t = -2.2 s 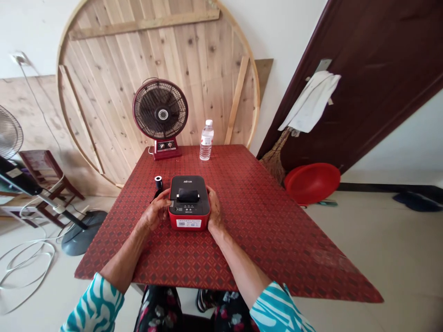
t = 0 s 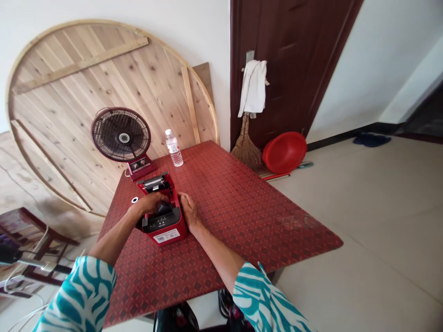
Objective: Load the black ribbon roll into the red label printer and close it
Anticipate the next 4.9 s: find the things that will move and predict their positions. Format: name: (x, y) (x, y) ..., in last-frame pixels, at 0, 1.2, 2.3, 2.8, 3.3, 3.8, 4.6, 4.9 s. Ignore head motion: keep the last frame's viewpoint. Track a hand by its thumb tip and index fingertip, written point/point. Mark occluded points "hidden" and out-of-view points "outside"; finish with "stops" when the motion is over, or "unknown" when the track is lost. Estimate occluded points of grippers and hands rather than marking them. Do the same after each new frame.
black ribbon roll with white core: (136, 202) (136, 202) (158, 201) (160, 203) (162, 211) hidden hidden hidden
black ribbon roll with white core: (162, 205) (125, 227) (117, 231) stops
left hand: (162, 209)/(171, 204) (130, 226)/(128, 223) (159, 209)/(161, 196) (165, 210)/(169, 209) (157, 220)/(162, 217) (148, 219)/(152, 210) (133, 223)/(136, 215) (143, 220)/(143, 212)
right hand: (183, 196)/(177, 193) (182, 198)/(178, 195) (181, 198)/(176, 194) (181, 198)/(175, 194) (176, 181)/(172, 177) (180, 197)/(172, 198) (181, 196)/(176, 190) (182, 195)/(176, 192)

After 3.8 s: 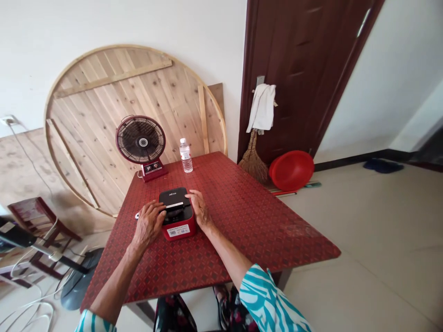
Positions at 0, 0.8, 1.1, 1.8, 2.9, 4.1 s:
left hand: (164, 213)/(167, 206) (151, 215)/(152, 209) (160, 213)/(158, 208) (162, 214)/(161, 209) (162, 217)/(161, 212) (177, 205)/(181, 202)

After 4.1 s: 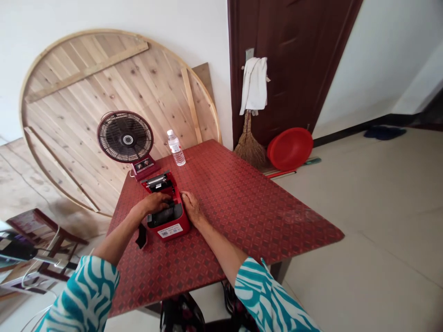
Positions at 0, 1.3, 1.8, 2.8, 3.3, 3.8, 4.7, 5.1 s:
black ribbon roll with white core: (165, 206) (143, 205) (140, 207) stops
black ribbon roll with white core: (141, 229) (141, 229) (141, 229) (163, 202) (164, 207) (161, 211) hidden hidden
left hand: (167, 203)/(171, 200) (139, 206)/(142, 197) (125, 200)/(122, 189) (165, 205)/(171, 202) (162, 201)/(169, 201) (160, 216)/(165, 213) (146, 221)/(154, 210) (147, 219)/(150, 208)
right hand: (183, 195)/(177, 194) (184, 196)/(178, 194) (184, 197)/(179, 194) (183, 197)/(178, 195) (184, 197)/(178, 194) (175, 175)/(170, 176) (186, 198)/(181, 199) (188, 197)/(186, 193)

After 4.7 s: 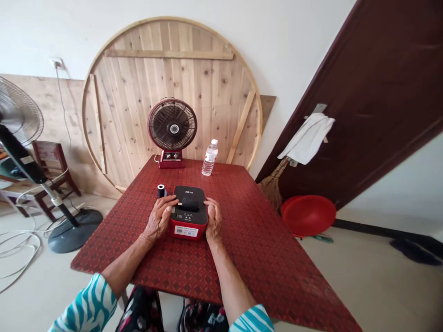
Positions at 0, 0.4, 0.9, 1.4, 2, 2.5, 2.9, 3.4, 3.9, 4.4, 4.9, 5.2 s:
black ribbon roll with white core: hidden hidden hidden (187, 207) (187, 207) (185, 203) (187, 200) (175, 180) (169, 180) (164, 180) stops
left hand: (170, 207)/(178, 201) (169, 205)/(171, 196) (172, 208)/(174, 196) (171, 210)/(173, 199) (170, 207)/(172, 197) (188, 203)/(191, 205) (186, 205)/(192, 202) (173, 187)/(177, 177) unknown

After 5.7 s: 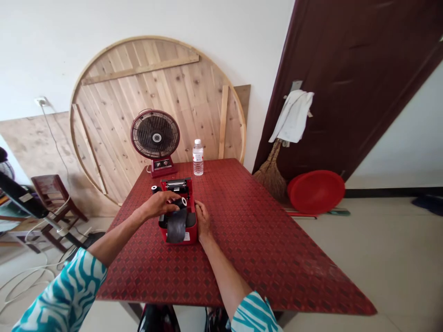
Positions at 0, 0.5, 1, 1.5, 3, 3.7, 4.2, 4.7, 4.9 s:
black ribbon roll with white core: (179, 203) (179, 208) (177, 209) (176, 213) hidden hidden hidden (176, 212) (176, 212)
left hand: (178, 209)/(182, 202) (175, 209)/(180, 207) (181, 208)/(183, 211) (176, 218)/(179, 217) (159, 215)/(162, 206) stops

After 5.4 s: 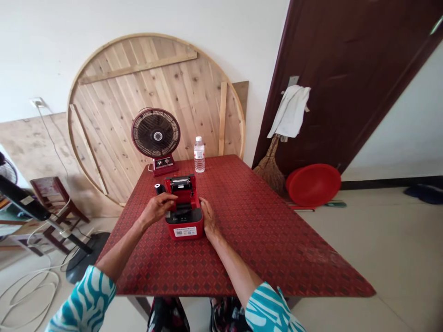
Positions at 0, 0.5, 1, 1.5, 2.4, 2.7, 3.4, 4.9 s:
black ribbon roll with white core: (182, 207) (182, 204) (184, 202) (153, 210) (153, 209) (153, 209) (153, 209) hidden
black ribbon roll with white core: (159, 189) (159, 189) (159, 189) (159, 189) (152, 186) (154, 191) (183, 203) hidden
left hand: (174, 203)/(178, 199) (184, 207)/(189, 208) (184, 205)/(190, 200) (155, 213)/(153, 206) (154, 186)/(153, 183) (153, 195)/(159, 187) (184, 209)/(189, 208) (161, 213)/(173, 207)

